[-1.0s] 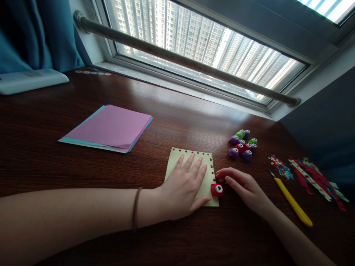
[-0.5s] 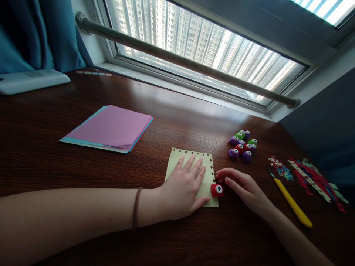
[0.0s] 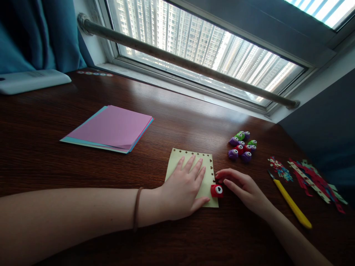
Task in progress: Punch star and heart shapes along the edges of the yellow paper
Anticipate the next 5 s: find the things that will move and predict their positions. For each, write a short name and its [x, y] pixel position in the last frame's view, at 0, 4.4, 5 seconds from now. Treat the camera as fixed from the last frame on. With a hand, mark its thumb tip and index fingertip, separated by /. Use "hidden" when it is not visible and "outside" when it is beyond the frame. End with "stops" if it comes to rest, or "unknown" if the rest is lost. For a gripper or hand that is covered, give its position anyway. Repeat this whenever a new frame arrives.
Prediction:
left hand: [211, 199]/[208, 169] [214, 219]/[223, 191] [214, 215]/[219, 192]
right hand: [224, 181]/[217, 176] [267, 154]/[270, 135] [218, 151]/[219, 140]

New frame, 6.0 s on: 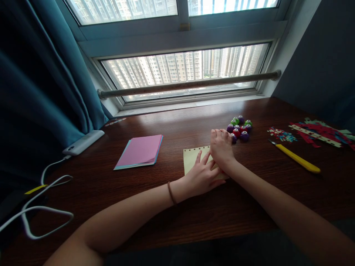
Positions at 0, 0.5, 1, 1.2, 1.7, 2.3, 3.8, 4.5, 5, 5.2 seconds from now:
left hand: [225, 181]/[224, 167] [223, 181]/[224, 168] [224, 183]/[225, 166] [224, 182]/[226, 166] [223, 183]/[228, 164] [225, 182]/[225, 158] [221, 178]/[223, 159] [222, 179]/[222, 165] [223, 181]/[223, 171] [223, 181]/[223, 170]
right hand: [215, 139]/[213, 132] [215, 139]/[214, 133] [214, 138]/[212, 130] [214, 136]/[211, 129] [226, 147]/[222, 145] [229, 171]/[221, 154] [227, 168]/[221, 152] stops

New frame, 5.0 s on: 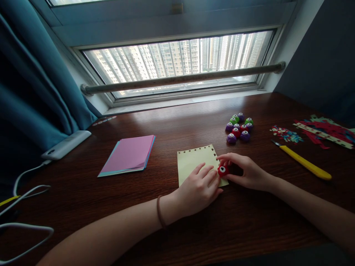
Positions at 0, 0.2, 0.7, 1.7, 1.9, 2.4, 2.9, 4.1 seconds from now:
pale yellow paper sheet: [199, 166] [199, 166] [200, 165] [199, 166] [199, 166] [198, 166] [196, 161] [203, 158]
red craft punch: [223, 171] [223, 170] [224, 168] [226, 162] [229, 156] [232, 153] [236, 152] [244, 138]
left hand: [221, 191]/[221, 178] [222, 191]/[221, 178] [214, 185]/[221, 177] [214, 185]/[219, 178] [213, 185]/[220, 178] [213, 183]/[218, 179] [210, 176]/[212, 174] [195, 164]/[201, 153]
right hand: [226, 175]/[218, 160] [227, 174]/[219, 159] [226, 173]/[220, 155] [226, 166]/[223, 151] [228, 160]/[227, 147] [236, 150]/[231, 143] [240, 146]/[232, 143] [243, 140]/[248, 134]

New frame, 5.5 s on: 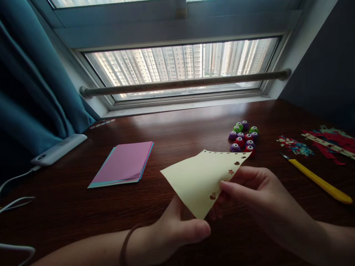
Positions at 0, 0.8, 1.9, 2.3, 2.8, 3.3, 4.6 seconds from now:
pale yellow paper sheet: [204, 176] [199, 183] [207, 181] [215, 180] [211, 183] [213, 183] [220, 170]
left hand: [211, 227]/[222, 196] [214, 207]/[219, 182] [216, 213]/[224, 216] [214, 211]/[221, 192] [215, 213]/[222, 196] [191, 191]/[183, 183] [216, 213]/[207, 222]
right hand: [221, 186]/[215, 192] [219, 204]/[209, 187] [218, 206]/[217, 213] [219, 204]/[209, 189] [218, 208]/[209, 192] [218, 202]/[208, 178] [216, 213]/[206, 187]

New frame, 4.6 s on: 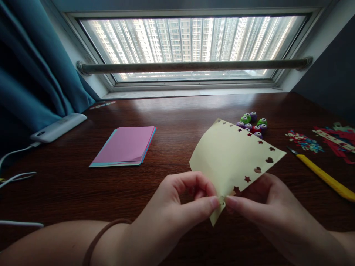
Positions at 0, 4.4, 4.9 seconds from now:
pale yellow paper sheet: [231, 157] [238, 185] [235, 183]
left hand: [225, 201]/[214, 209] [219, 160]/[203, 166] [219, 159]/[201, 166]

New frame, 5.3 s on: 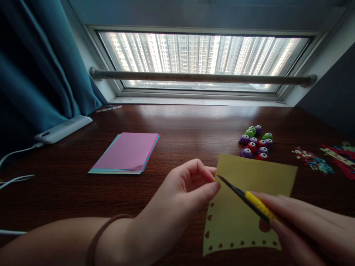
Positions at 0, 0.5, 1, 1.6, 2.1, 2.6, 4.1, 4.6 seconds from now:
pale yellow paper sheet: [250, 207] outside [234, 198] [234, 221] stops
yellow craft knife: hidden [237, 202] [239, 185] [234, 199] [232, 202] [232, 207] [232, 206] hidden
left hand: [223, 184]/[213, 190] outside outside/[211, 207] outside/[215, 206] [197, 263]/[213, 206] [198, 263]/[213, 206] [197, 264]/[214, 207] [197, 263]/[210, 206]

